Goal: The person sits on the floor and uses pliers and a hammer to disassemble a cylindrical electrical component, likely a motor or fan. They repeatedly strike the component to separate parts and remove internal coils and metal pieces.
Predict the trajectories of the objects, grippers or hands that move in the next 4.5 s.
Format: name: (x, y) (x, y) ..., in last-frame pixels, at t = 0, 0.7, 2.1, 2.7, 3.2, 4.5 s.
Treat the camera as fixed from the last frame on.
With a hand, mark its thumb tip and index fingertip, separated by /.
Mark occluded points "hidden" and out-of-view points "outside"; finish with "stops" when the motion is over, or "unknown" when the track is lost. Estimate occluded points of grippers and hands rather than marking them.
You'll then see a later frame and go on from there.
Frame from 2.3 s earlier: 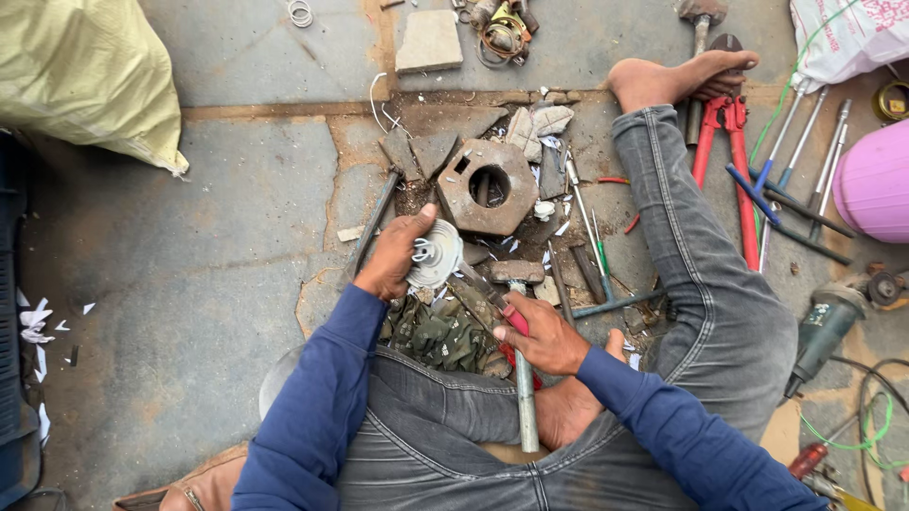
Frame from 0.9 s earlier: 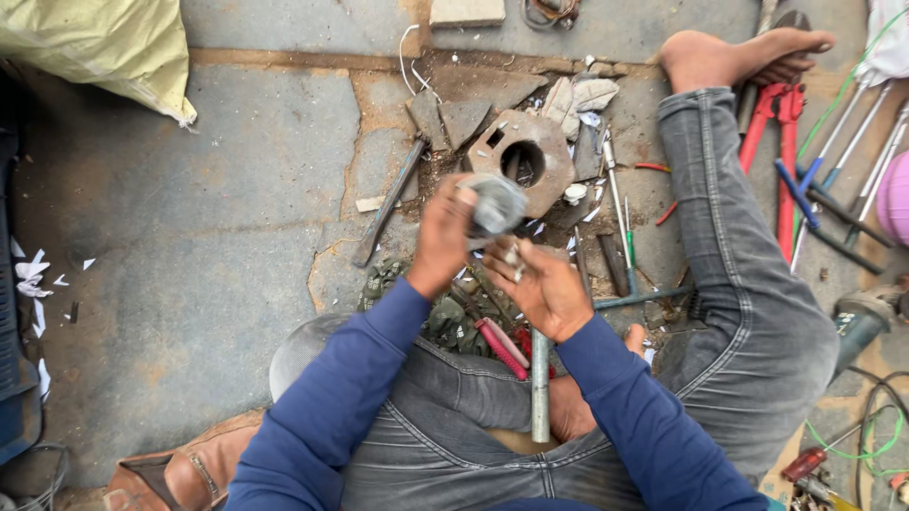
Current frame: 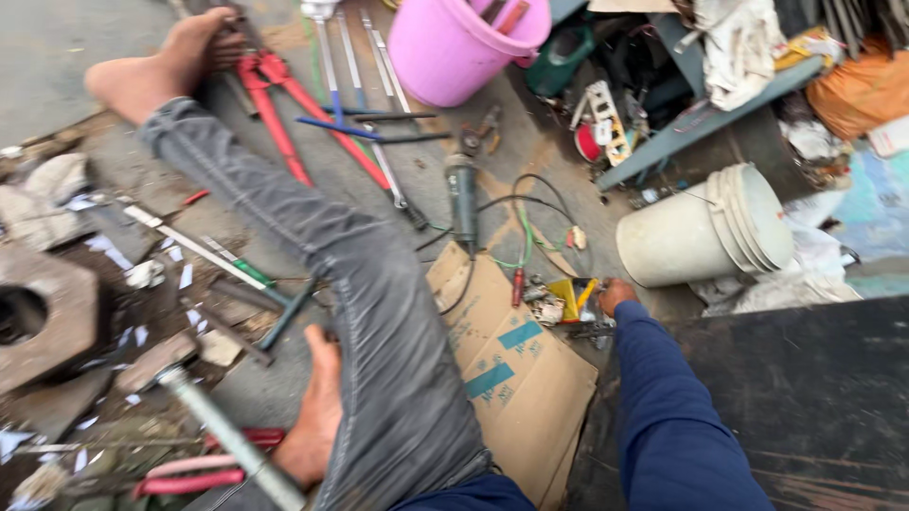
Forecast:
left hand: (124, 211)/(51, 160) (183, 238)/(133, 207) outside outside outside outside
right hand: (583, 283)/(589, 274) (634, 243)/(637, 240) (238, 378)/(243, 365) (237, 398)/(240, 385) (236, 412)/(240, 400) outside/(176, 490)

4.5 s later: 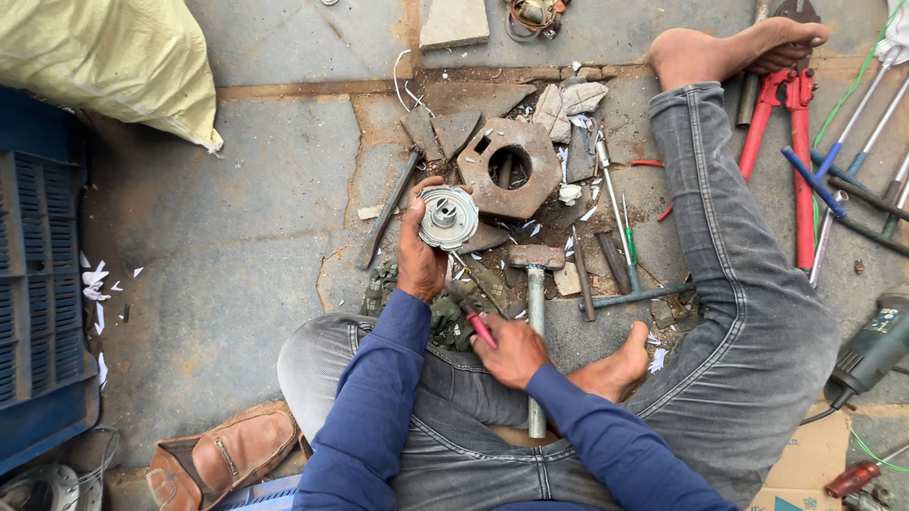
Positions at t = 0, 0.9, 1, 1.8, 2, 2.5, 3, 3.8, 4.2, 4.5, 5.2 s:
round silver metal housing: (446, 217) (448, 221) (449, 221) (449, 222) (451, 225) (461, 234) (466, 238) (455, 233) (462, 237) (461, 241) (463, 245)
pliers with pink-red handles: (473, 318) (493, 304) (493, 302) (506, 307) (500, 310) (504, 318) (505, 324) (509, 317) (514, 316) (515, 317) (519, 321)
left hand: (416, 198)/(439, 177) (436, 209)/(441, 181) (437, 211)/(443, 184) (427, 209)/(443, 184) (436, 215)/(445, 187) (444, 225)/(462, 196) (448, 224)/(469, 200) (430, 221)/(454, 195) (448, 232)/(463, 201) (446, 235)/(464, 205) (439, 230)/(467, 207)
right hand: (478, 341)/(490, 339) (495, 346)/(494, 319) (496, 342)/(494, 312) (505, 336)/(517, 317) (496, 341)/(507, 321) (502, 341)/(516, 330) (497, 347)/(504, 318) (503, 351)/(503, 334) (510, 349)/(509, 330) (509, 351)/(508, 331) (512, 348)/(519, 338)

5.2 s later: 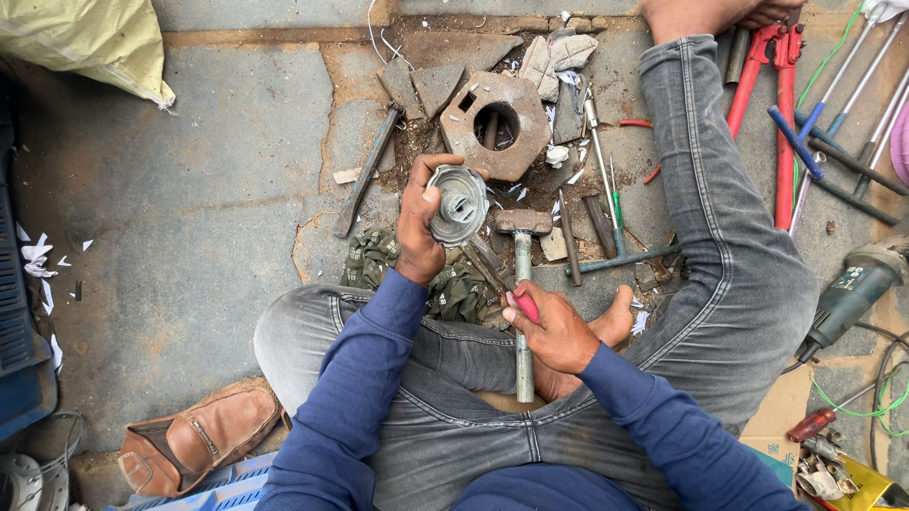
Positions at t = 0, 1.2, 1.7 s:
round silver metal housing: (456, 204) (444, 206) (430, 202)
left hand: (431, 187)/(459, 163) (410, 182)/(442, 163) (406, 182)/(429, 153)

